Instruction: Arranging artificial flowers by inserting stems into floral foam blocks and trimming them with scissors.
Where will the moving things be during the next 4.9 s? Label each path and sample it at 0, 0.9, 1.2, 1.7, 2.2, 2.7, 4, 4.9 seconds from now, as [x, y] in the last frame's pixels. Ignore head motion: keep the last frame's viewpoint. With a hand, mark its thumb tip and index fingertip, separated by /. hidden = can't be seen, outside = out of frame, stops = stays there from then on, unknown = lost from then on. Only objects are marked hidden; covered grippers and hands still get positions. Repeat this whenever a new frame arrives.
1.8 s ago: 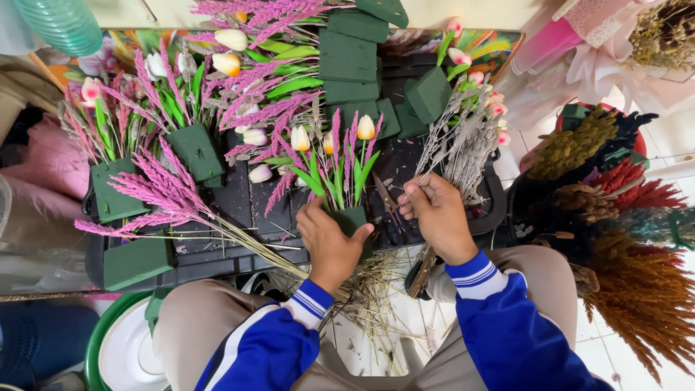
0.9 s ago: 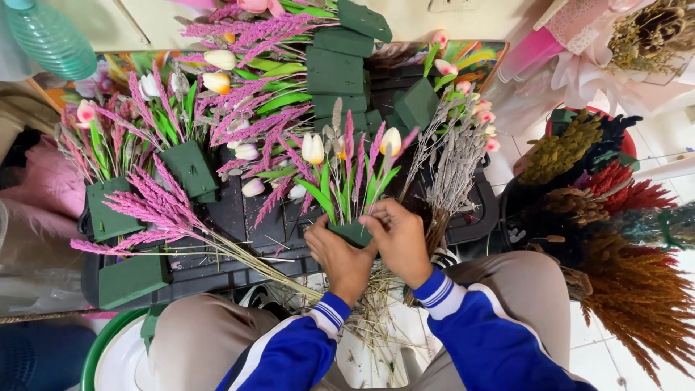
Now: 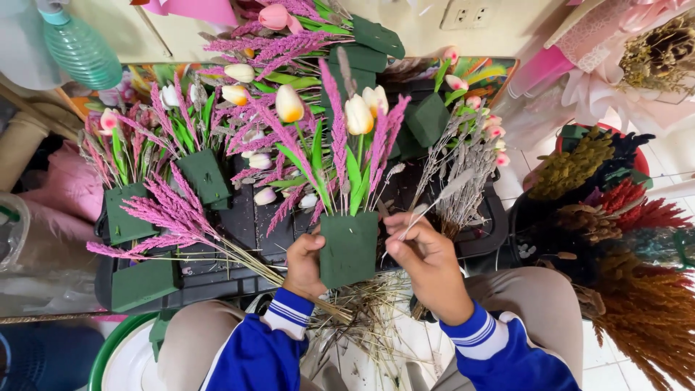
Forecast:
green foam block with cream tulips and pink spikes: [346, 190] [361, 192] [363, 198] [374, 200] [378, 205] [381, 208] stops
short grey dried sprig: [439, 199] [436, 213] [433, 220] [404, 238] [402, 222] [388, 226] [387, 203] [378, 214]
left hand: [320, 246]/[343, 218] [368, 238]/[366, 221] [367, 238]/[362, 219] [370, 239]/[364, 215] [375, 243]/[368, 219] [378, 245]/[375, 223] stops
right hand: [390, 241]/[388, 247] [390, 234]/[388, 230] [384, 235]/[383, 229] [375, 227]/[387, 241] [383, 225]/[389, 228] [380, 225]/[381, 225] [390, 227]/[386, 229] [378, 230]/[380, 228]

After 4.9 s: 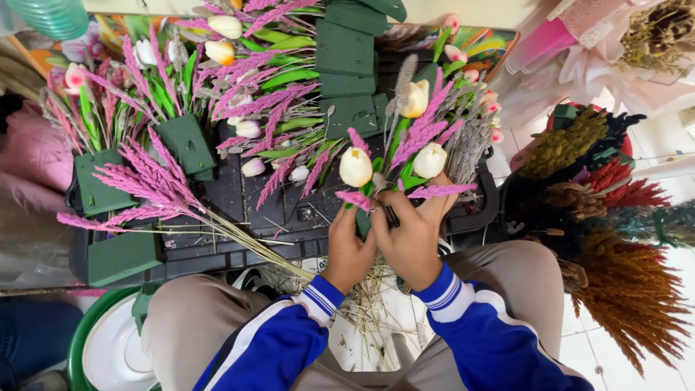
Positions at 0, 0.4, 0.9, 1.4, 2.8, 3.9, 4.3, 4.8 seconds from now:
green foam block with cream tulips and pink spikes: [382, 174] [373, 173] [373, 174] [363, 167] [305, 161] [314, 175] stops
dark-handled scissors: hidden hidden hidden hidden [385, 205] [389, 203] [425, 211] [450, 241]
long branched grey dried stem: [434, 134] [434, 134] [434, 134] [434, 134] [434, 134] [434, 134] [424, 147] [428, 142]
short grey dried sprig: [378, 185] [372, 185] [372, 181] [352, 160] hidden hidden hidden hidden
left hand: [372, 219]/[371, 193] [368, 216]/[367, 197] [368, 216]/[367, 196] [371, 211]/[371, 190] [309, 204]/[300, 187] [368, 247]/[369, 231] [375, 240]/[369, 218] [379, 224]/[379, 218]
right hand: [378, 201]/[380, 199] [374, 196]/[374, 197] [370, 195]/[373, 195] [375, 208]/[379, 202] [402, 190]/[412, 182] [394, 202]/[407, 195] [438, 211]/[445, 202] [470, 234]/[467, 231]

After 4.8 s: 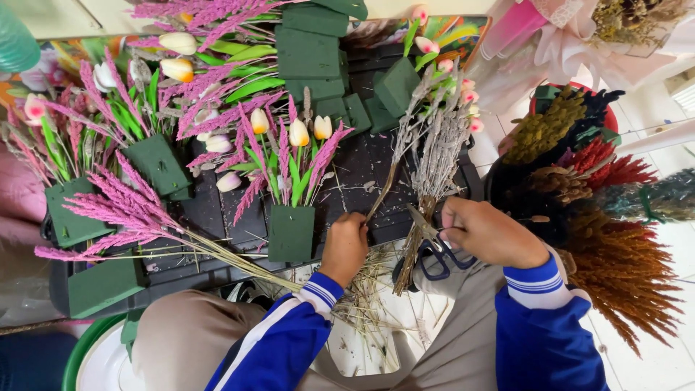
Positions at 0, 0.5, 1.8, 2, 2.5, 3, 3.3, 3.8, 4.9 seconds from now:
dark-handled scissors: [432, 241] [375, 206] [423, 175] [419, 178] [409, 192] [410, 194] [414, 193] [418, 193] [358, 202]
long branched grey dried stem: [403, 141] [409, 119] [366, 93] [365, 94] [369, 95] [376, 102] [378, 103] [383, 105] [363, 111]
left hand: [363, 227]/[363, 221] [349, 222]/[349, 219] [333, 213]/[332, 209] [334, 212]/[334, 208] [336, 213]/[338, 210] [335, 214]/[336, 210] [339, 216]/[339, 213] [344, 218]/[343, 213] [349, 211]/[345, 204]
right hand: [451, 233]/[448, 230] [375, 215]/[381, 213] [427, 190]/[411, 164] [408, 197]/[399, 171] [392, 199]/[380, 205] [391, 198]/[379, 209] [396, 189]/[385, 210] [396, 192]/[387, 205] [378, 163]/[385, 169]

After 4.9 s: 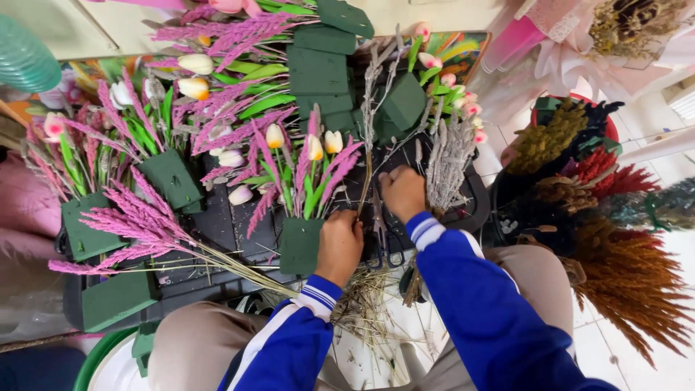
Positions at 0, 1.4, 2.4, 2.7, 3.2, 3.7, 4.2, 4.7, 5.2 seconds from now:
green foam block with cream tulips and pink spikes: [304, 195] [304, 195] [304, 195] [304, 195] [304, 195] [305, 195] [329, 193] [357, 197] [357, 201]
long branched grey dried stem: [369, 125] [371, 146] [371, 146] [371, 146] [371, 146] [371, 146] [371, 146] hidden hidden
slender grey dried sprig with fuzzy heads: [400, 146] [344, 195] [305, 183] [343, 187] [341, 180] [402, 158] [440, 156] [430, 153] [437, 162]
left hand: [357, 222]/[353, 215] [353, 215]/[358, 216] [315, 200]/[322, 201] [349, 214]/[354, 217] [348, 218]/[353, 221] [320, 234]/[274, 221] [339, 242]/[315, 224] [385, 272]/[343, 224] [338, 256]/[371, 231]
right hand: [384, 175]/[390, 181] [377, 228]/[372, 246] [365, 240]/[365, 244] [370, 226]/[368, 228] [369, 232]/[364, 230] [392, 215]/[385, 215] [428, 188]/[426, 186] [403, 198]/[403, 195] [405, 205]/[409, 200]

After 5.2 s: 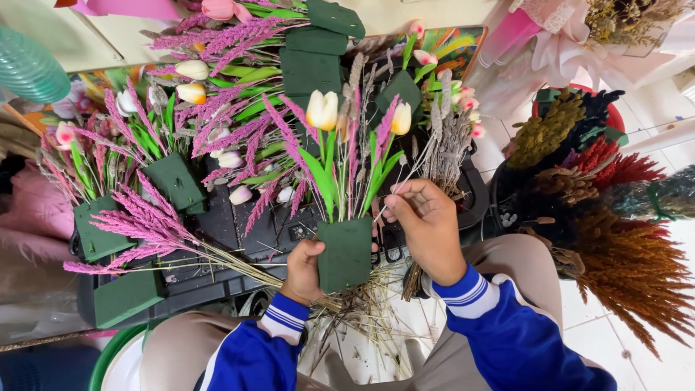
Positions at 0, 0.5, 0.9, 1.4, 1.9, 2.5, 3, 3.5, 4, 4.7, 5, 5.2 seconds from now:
green foam block with cream tulips and pink spikes: [345, 195] [354, 202] [354, 206] [354, 208] [352, 205] [354, 207] [351, 207] [352, 207] [353, 208] [352, 209] [350, 206] [344, 202]
slender grey dried sprig with fuzzy heads: [421, 154] [415, 149] [390, 140] [385, 141] [394, 139] [390, 139] [383, 147] [389, 152] [397, 152] [395, 155] [393, 149] [388, 139]
left hand: [328, 248]/[361, 224] [362, 273]/[369, 234] [355, 282]/[358, 245] [356, 282]/[359, 243] [354, 282]/[357, 240] [355, 282]/[356, 243] [354, 283]/[356, 243] [355, 284]/[356, 241] [354, 285]/[355, 243] [357, 285]/[356, 240] [355, 283]/[354, 239] [353, 280]/[351, 235]
right hand: [392, 197]/[396, 192] [385, 201]/[386, 204] [378, 212]/[384, 213] [375, 215]/[381, 218] [377, 214]/[382, 218] [376, 216]/[380, 221] [370, 223]/[375, 227] [368, 224]/[384, 230] [374, 220]/[386, 230] [372, 220]/[387, 232] [367, 225]/[389, 233] [365, 229]/[382, 235]

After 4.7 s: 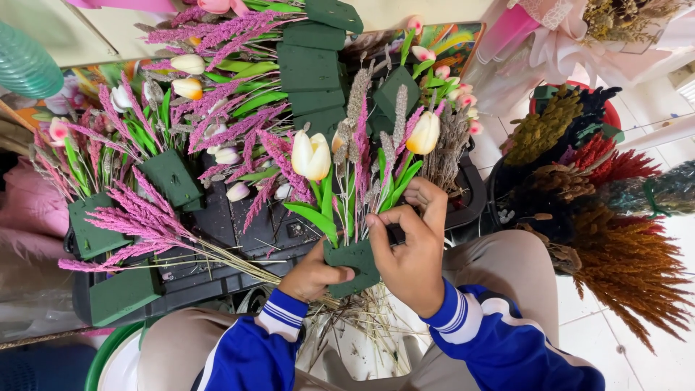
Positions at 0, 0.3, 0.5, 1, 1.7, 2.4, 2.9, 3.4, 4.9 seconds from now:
green foam block with cream tulips and pink spikes: [351, 205] [349, 202] [343, 198] [335, 180] [345, 190] [343, 194] [340, 178] [332, 179] [334, 175]
slender grey dried sprig with fuzzy heads: [395, 150] [393, 143] [387, 135] [376, 113] hidden hidden hidden hidden hidden
left hand: [356, 281]/[355, 237] [354, 280]/[353, 235] [351, 276]/[350, 232] [351, 228]/[286, 199] [362, 259]/[359, 218] [360, 259]/[367, 230] [354, 232]/[307, 194] [363, 245]/[305, 209] [336, 220]/[327, 206]
right hand: [372, 215]/[386, 228] [367, 221]/[389, 229] [365, 224]/[382, 230] [371, 214]/[356, 199] [361, 209]/[356, 208] [354, 219]/[352, 225] [361, 227]/[358, 216] [356, 229]/[357, 206] [358, 220]/[359, 218]

